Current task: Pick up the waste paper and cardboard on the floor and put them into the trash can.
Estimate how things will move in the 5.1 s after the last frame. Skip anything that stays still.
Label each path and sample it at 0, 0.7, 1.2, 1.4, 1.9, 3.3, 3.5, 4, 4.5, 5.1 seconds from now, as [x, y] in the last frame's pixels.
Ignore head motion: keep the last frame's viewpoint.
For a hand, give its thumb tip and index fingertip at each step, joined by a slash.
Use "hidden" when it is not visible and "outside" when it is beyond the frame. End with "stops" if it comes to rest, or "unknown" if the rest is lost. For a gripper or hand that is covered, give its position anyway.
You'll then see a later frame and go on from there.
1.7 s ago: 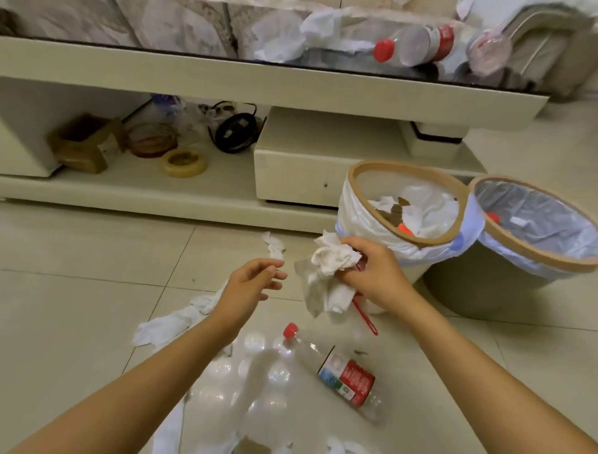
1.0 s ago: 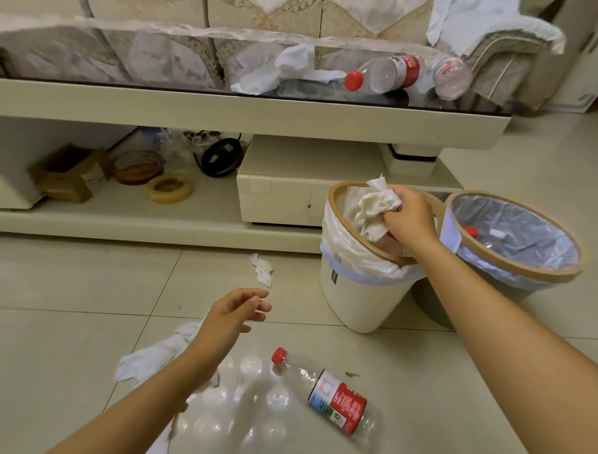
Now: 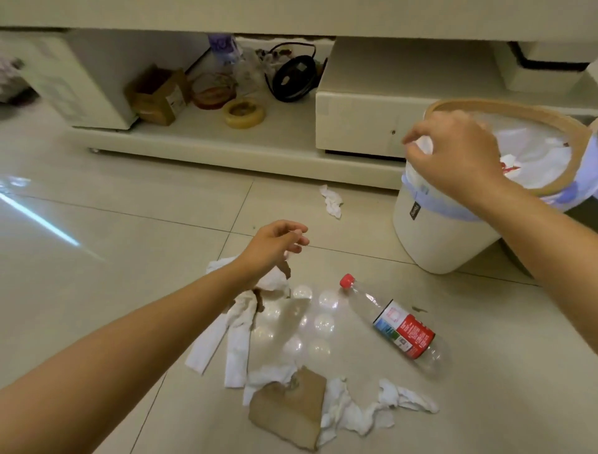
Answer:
small white tissue scrap: [332, 201] [332, 201] [329, 200] [327, 198] [319, 226] [282, 293] [291, 287] [367, 195] hidden hidden
bunch of white tissues with cardboard bit: [262, 284] [262, 284] [266, 276] [266, 277] [259, 285] [240, 309] [248, 304] [296, 239] [361, 181] [504, 95]
left hand: [298, 230]/[307, 229] [269, 285]/[275, 238] [265, 292]/[286, 239] [269, 287]/[287, 239] [272, 273]/[278, 260] [242, 298]/[236, 290] [243, 285]/[244, 284] [299, 222]/[300, 217] [363, 161]/[367, 153] [499, 60]/[490, 53]
right hand: [411, 136]/[405, 138] [327, 209]/[323, 204] [331, 211]/[323, 193] [333, 212]/[323, 188] [313, 231]/[317, 228] [282, 300]/[279, 288] [290, 293]/[289, 281] [362, 204]/[368, 190] [493, 159]/[496, 138] [549, 130]/[550, 118]

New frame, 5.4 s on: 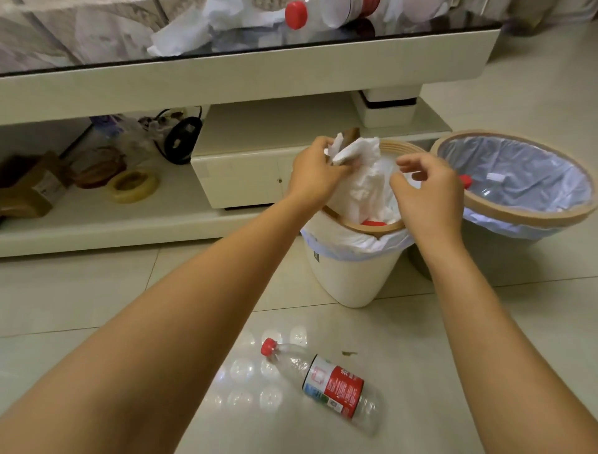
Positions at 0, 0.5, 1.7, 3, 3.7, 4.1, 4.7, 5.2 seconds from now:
bunch of white tissues with cardboard bit: [361, 180] [345, 198] [345, 198] [345, 198] [345, 198] [345, 198] [345, 198] hidden
large brown cardboard piece: hidden hidden outside outside outside [197, 419] [233, 218] [319, 112]
long crumpled white tissue: outside outside outside outside [288, 420] [282, 343] [360, 174] [355, 197]
left hand: [353, 159]/[337, 149] [360, 190]/[327, 224] outside outside outside [194, 404]/[191, 408] [229, 204]/[235, 195] [309, 112]/[310, 109]
right hand: [398, 172]/[398, 159] [371, 184]/[372, 169] outside outside [290, 430]/[271, 422] [285, 352]/[270, 337] [373, 162]/[371, 135] [394, 169]/[386, 157]

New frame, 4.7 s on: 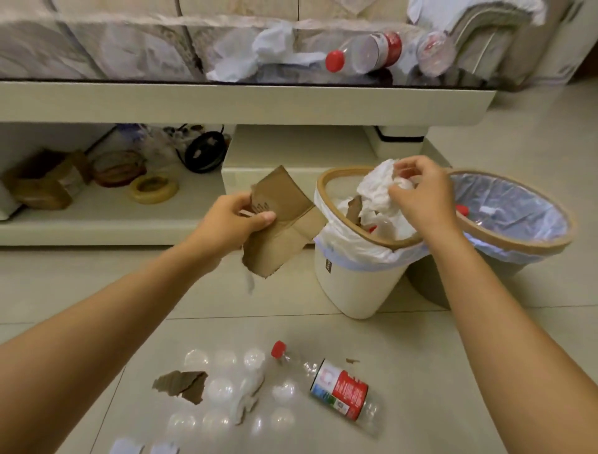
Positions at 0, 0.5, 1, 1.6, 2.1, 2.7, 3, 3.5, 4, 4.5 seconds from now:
large brown cardboard piece: [280, 221] [357, 141] [395, 217] [395, 217] [395, 217] [395, 217] [395, 217] [395, 217] [395, 217] hidden
long crumpled white tissue: [383, 195] [375, 214] [375, 214] [375, 214] hidden hidden hidden hidden hidden hidden
small torn cardboard scrap: [181, 385] [181, 385] [181, 385] [181, 385] [191, 385] [149, 432] outside outside [203, 351] [364, 175]
folded white paper strip: [126, 447] [126, 447] [126, 447] [126, 447] [126, 447] [126, 447] outside outside [194, 329] [362, 151]
folded white paper strip: [164, 448] [164, 448] [164, 448] [164, 448] [164, 448] [164, 448] [164, 448] outside [225, 359] [385, 201]
small twisted tissue piece: [248, 398] [248, 398] [248, 398] [248, 398] [247, 399] [216, 434] outside outside [248, 333] [396, 188]
left hand: [274, 209]/[277, 202] [345, 140]/[343, 138] [361, 185]/[349, 166] [229, 278]/[230, 268] [193, 405]/[184, 363] [134, 441]/[137, 426] outside outside/[96, 450] [193, 341]/[191, 335] [362, 165]/[353, 156]
right hand: [394, 186]/[394, 164] [409, 194]/[402, 183] [427, 189]/[426, 179] [310, 231]/[302, 228] [238, 401]/[241, 372] [203, 439]/[199, 426] outside outside [234, 345]/[232, 332] [396, 181]/[407, 169]

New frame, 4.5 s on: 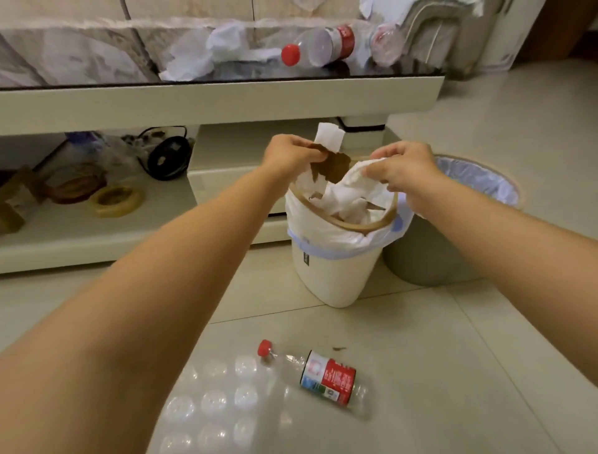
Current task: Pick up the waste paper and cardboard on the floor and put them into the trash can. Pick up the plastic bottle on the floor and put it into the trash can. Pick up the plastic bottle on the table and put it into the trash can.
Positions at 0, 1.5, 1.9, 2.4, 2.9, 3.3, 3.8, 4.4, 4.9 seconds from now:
small torn cardboard scrap: [331, 165] [342, 185] [342, 185] [342, 185] [342, 185] hidden hidden hidden hidden
folded white paper strip: [326, 140] [332, 173] [332, 173] [332, 173] [332, 173] hidden hidden hidden hidden
folded white paper strip: [353, 187] [364, 204] [364, 204] [364, 204] [364, 204] hidden hidden hidden hidden
clear bottle with red cap and red-blue label: [317, 375] [311, 338] [433, 146] [467, 173] hidden hidden hidden [421, 195] [421, 195]
clear bottle with red cap and green-logo label: [321, 46] [321, 46] [321, 46] [321, 46] [321, 46] [321, 46] [321, 46] [329, 38] [336, 43]
clear bottle with red cap and red-blue label: [386, 44] [386, 44] [386, 44] [386, 44] [386, 44] [386, 44] [386, 44] [384, 36] [377, 58]
left hand: [327, 154]/[318, 146] [245, 288]/[260, 301] [343, 172]/[353, 182] [367, 191]/[370, 195] [348, 184]/[357, 191] [434, 13]/[437, 19] outside [337, 27]/[311, 17] [351, 26]/[316, 40]
right hand: [360, 166]/[370, 154] [309, 364]/[304, 303] [426, 171]/[453, 120] [465, 164]/[506, 137] [446, 157]/[453, 145] outside outside [387, 11]/[392, 14] [369, 27]/[398, 40]

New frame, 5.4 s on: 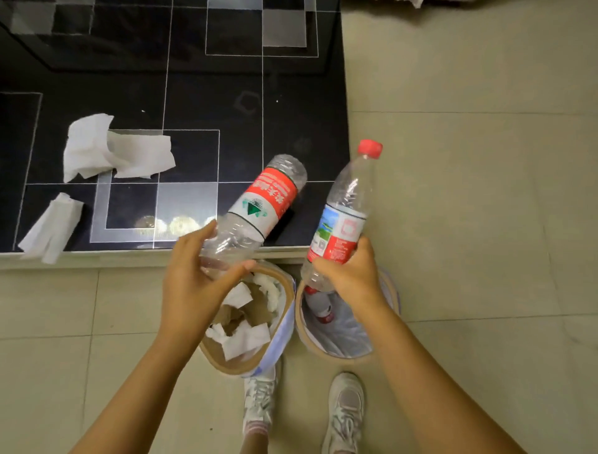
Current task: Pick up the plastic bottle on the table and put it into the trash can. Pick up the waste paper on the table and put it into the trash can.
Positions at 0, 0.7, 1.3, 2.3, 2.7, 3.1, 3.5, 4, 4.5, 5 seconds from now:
clear bottle with red cap and green-logo label: [254, 212] [318, 305] [321, 309] stops
clear bottle with red cap and red-blue label: [342, 217] [382, 312] [342, 300] stops
narrow folded white tissue: [51, 227] [51, 227] [51, 227] [51, 227] [51, 227] [60, 216] [65, 208] [84, 187] [112, 170] hidden
wide creased white tissue: [88, 146] [88, 146] [88, 146] [88, 146] [88, 146] [88, 146] [88, 146] [119, 159] [134, 142] [149, 174]
flat white tissue sheet: [142, 154] [142, 154] [142, 154] [142, 154] [142, 154] [142, 154] [138, 172] [159, 194] [146, 174] [159, 187]
left hand: [252, 266]/[218, 223] [318, 345]/[297, 311] [325, 314]/[335, 292] [210, 253]/[206, 245] [73, 226]/[57, 210] [80, 228]/[37, 204] [61, 213]/[59, 208] [101, 192]/[52, 160] [118, 173]/[106, 178] [138, 179]/[128, 144]
right hand: [308, 260]/[339, 239] [346, 332]/[383, 319] [349, 328]/[366, 321] [245, 268]/[238, 258] [143, 208]/[136, 191] [120, 185]/[118, 154] [141, 179]/[132, 157] [165, 193]/[160, 198] [141, 181]/[142, 177] [157, 184]/[151, 185]

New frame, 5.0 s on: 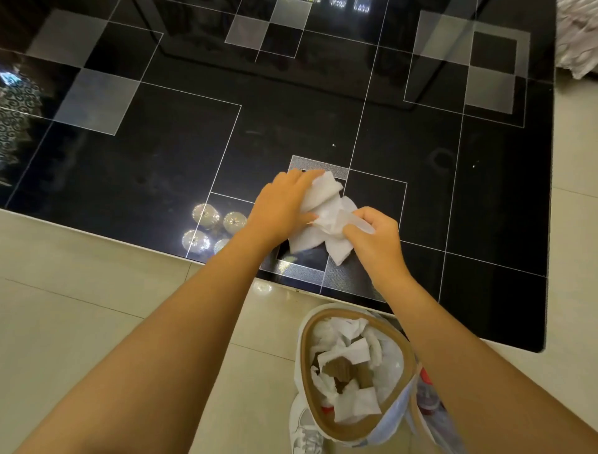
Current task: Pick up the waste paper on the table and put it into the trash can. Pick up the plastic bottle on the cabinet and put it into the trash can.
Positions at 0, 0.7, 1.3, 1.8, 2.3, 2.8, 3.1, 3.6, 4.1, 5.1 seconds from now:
wide creased white tissue: [320, 208] [342, 293] [353, 363] [357, 371] [346, 345] [350, 348] [350, 348] [350, 348] [350, 348] hidden
flat white tissue sheet: [346, 232] [372, 326] [391, 379] [394, 392] [377, 366] hidden hidden hidden hidden hidden
left hand: [318, 215]/[318, 176] [331, 295]/[327, 286] [359, 392]/[340, 346] [365, 395]/[351, 349] [352, 398]/[342, 366] [366, 394]/[361, 367] outside unknown
right hand: [348, 230]/[347, 231] [374, 323]/[371, 326] [378, 416]/[376, 380] [390, 420]/[385, 387] [360, 399]/[357, 380] [393, 425]/[385, 394] outside unknown

